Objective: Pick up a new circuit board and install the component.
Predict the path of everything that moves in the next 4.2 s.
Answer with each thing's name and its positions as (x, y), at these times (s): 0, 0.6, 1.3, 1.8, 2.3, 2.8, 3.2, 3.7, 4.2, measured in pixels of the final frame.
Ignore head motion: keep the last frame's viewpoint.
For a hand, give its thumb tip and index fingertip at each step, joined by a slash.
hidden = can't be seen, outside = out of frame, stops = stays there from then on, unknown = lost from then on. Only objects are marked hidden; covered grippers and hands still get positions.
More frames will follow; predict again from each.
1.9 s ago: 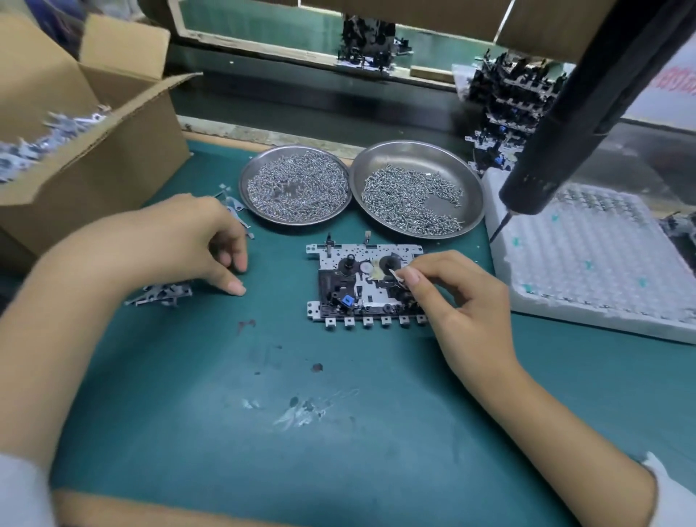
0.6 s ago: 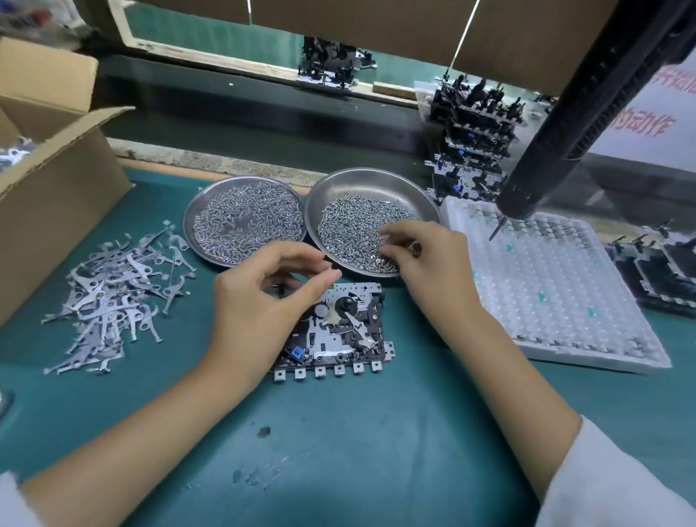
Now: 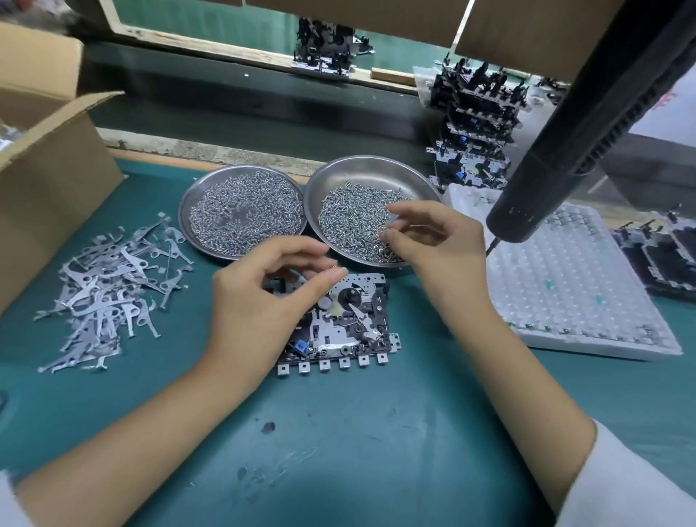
small green and silver component: hidden hidden hidden hidden hidden hidden (590, 220) (505, 343) (370, 288)
left hand: (344, 273)/(329, 248) (354, 285)/(339, 252) (355, 286)/(343, 256) (358, 298)/(368, 263) (334, 267)/(332, 250) (338, 268)/(336, 251) (341, 272)/(342, 252) (348, 281)/(345, 258) (361, 293)/(360, 268)
right hand: (382, 234)/(387, 207) (347, 271)/(353, 247) (346, 278)/(352, 249) (346, 294)/(345, 264) (578, 246)/(560, 244) (623, 229)/(584, 214) (625, 232)/(591, 218) (509, 353)/(506, 346) (366, 306)/(367, 280)

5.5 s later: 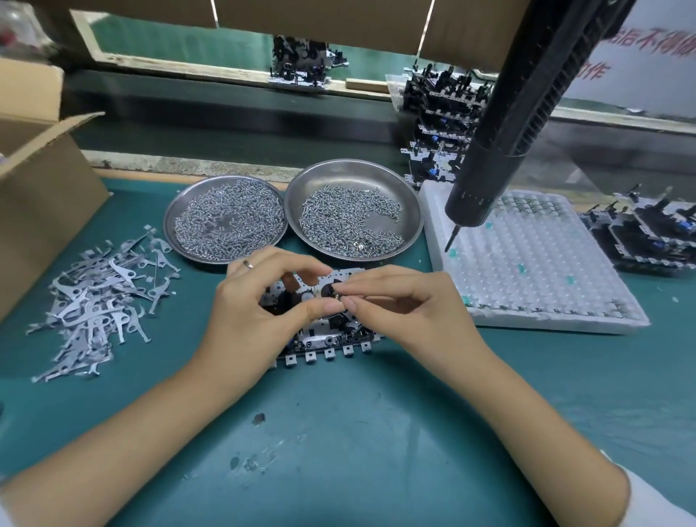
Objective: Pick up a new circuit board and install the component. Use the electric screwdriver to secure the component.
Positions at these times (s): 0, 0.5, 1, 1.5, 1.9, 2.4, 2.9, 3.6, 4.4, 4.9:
black electric screwdriver: (524, 92) (524, 92) (524, 92) (524, 92) (524, 92) (524, 92) (440, 90) (411, 152) (390, 160) (385, 165)
small green and silver component: (338, 298) (330, 309) (322, 319) (314, 329) (315, 331) (317, 333) (317, 332) (318, 333) (311, 337) (309, 336)
left hand: (348, 300)/(338, 273) (335, 308)/(333, 283) (285, 275)/(304, 283) (311, 337)/(319, 308) (318, 353)/(327, 308) (324, 349)/(323, 324) stops
right hand: (344, 303)/(334, 285) (332, 324)/(322, 314) (319, 338)/(312, 333) (319, 344)/(308, 338) (322, 346)/(313, 329) (475, 183)/(534, 125) (375, 109)/(413, 99) (341, 189)/(375, 179) (314, 181)/(351, 173) (311, 192)/(347, 183)

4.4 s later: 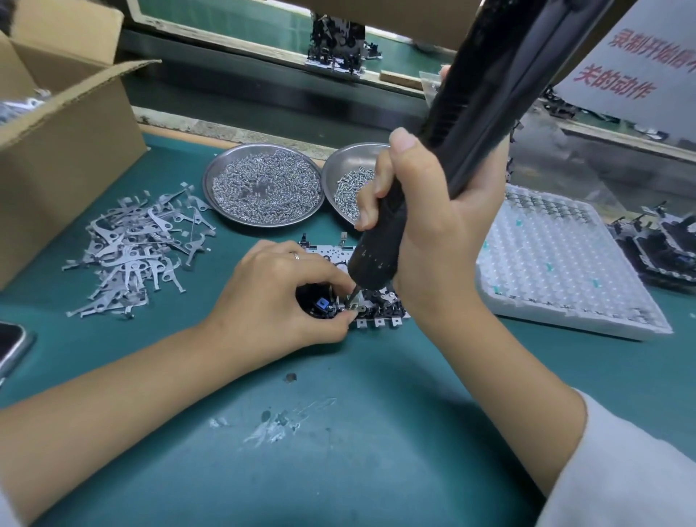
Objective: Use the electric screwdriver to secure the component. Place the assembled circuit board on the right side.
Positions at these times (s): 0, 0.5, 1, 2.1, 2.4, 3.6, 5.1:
black electric screwdriver: (465, 125) (460, 130) (455, 133) (611, 19) stops
left hand: (361, 313)/(357, 294) (359, 311)/(354, 294) (357, 311)/(352, 297) (362, 315)/(362, 293) (335, 241)/(349, 238) (353, 315)/(357, 297) (335, 251)/(342, 242)
right hand: (388, 138)/(425, 134) (383, 148)/(422, 142) (378, 156)/(419, 144) (495, 221)/(526, 204) (360, 275)/(352, 263) (371, 284)/(365, 273) (326, 298)/(335, 261)

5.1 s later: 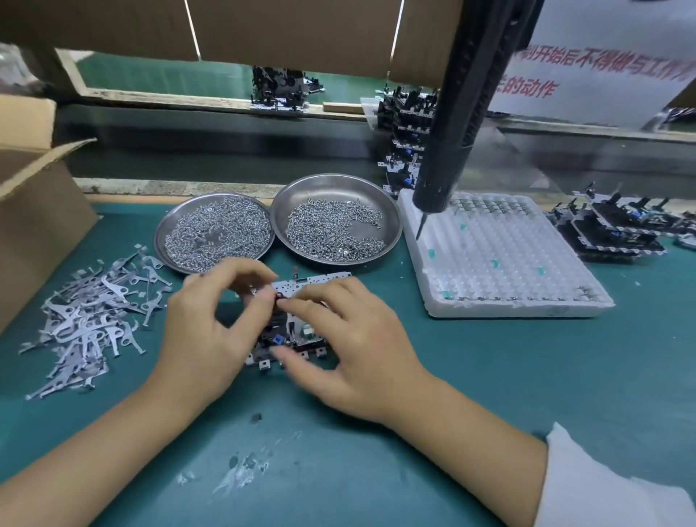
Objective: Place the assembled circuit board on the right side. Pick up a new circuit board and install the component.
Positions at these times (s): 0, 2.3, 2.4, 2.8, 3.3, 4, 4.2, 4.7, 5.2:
black and silver circuit board: (299, 321) (648, 332) stops
black and silver circuit board: (400, 176) hidden (404, 110) (319, 213) (301, 312) (316, 310) stops
flat silver metal lever: hidden hidden hidden hidden hidden (173, 296) (212, 278) (314, 287) (338, 293)
flat silver metal lever: hidden hidden hidden hidden hidden hidden (235, 312) (238, 318) (241, 325)
right hand: (279, 333)/(286, 295) (377, 272)/(366, 236) (379, 270)/(368, 236) (405, 255)/(404, 225) (315, 351)/(304, 332) (322, 353)/(314, 342) (334, 322)/(325, 313) (317, 302)/(307, 272) (345, 296)/(336, 277)

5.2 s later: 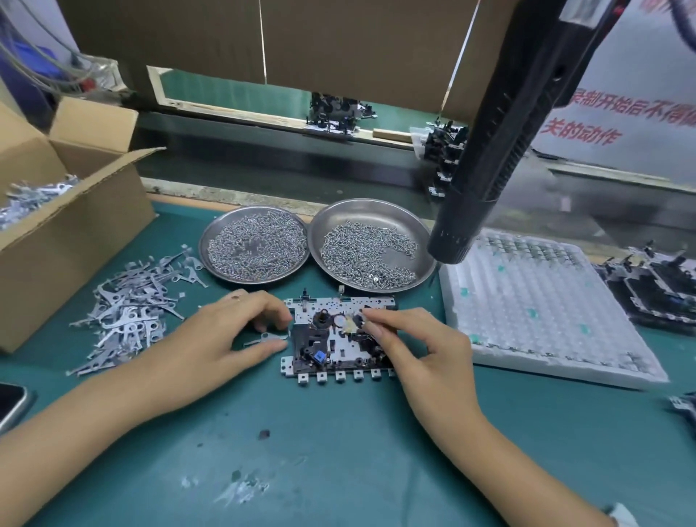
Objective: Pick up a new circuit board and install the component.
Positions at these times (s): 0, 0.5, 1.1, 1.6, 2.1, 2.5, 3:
flat silver metal lever: (362, 323) (356, 321) (347, 329) (346, 344) (349, 349) (366, 336) (373, 335)
flat silver metal lever: (264, 340) (218, 277) (193, 309) (193, 309) (193, 309) (193, 309) hidden
left hand: (289, 347)/(294, 328) (232, 283)/(249, 275) (356, 343)/(352, 331) (352, 352)/(352, 338) (344, 352)/(349, 332) (350, 351)/(351, 323) (287, 258)/(295, 246)
right hand: (368, 326)/(362, 307) (365, 328)/(357, 310) (360, 334)/(348, 320) (361, 351)/(349, 334) (363, 352)/(362, 353) (374, 329)/(368, 335) (380, 323)/(375, 323)

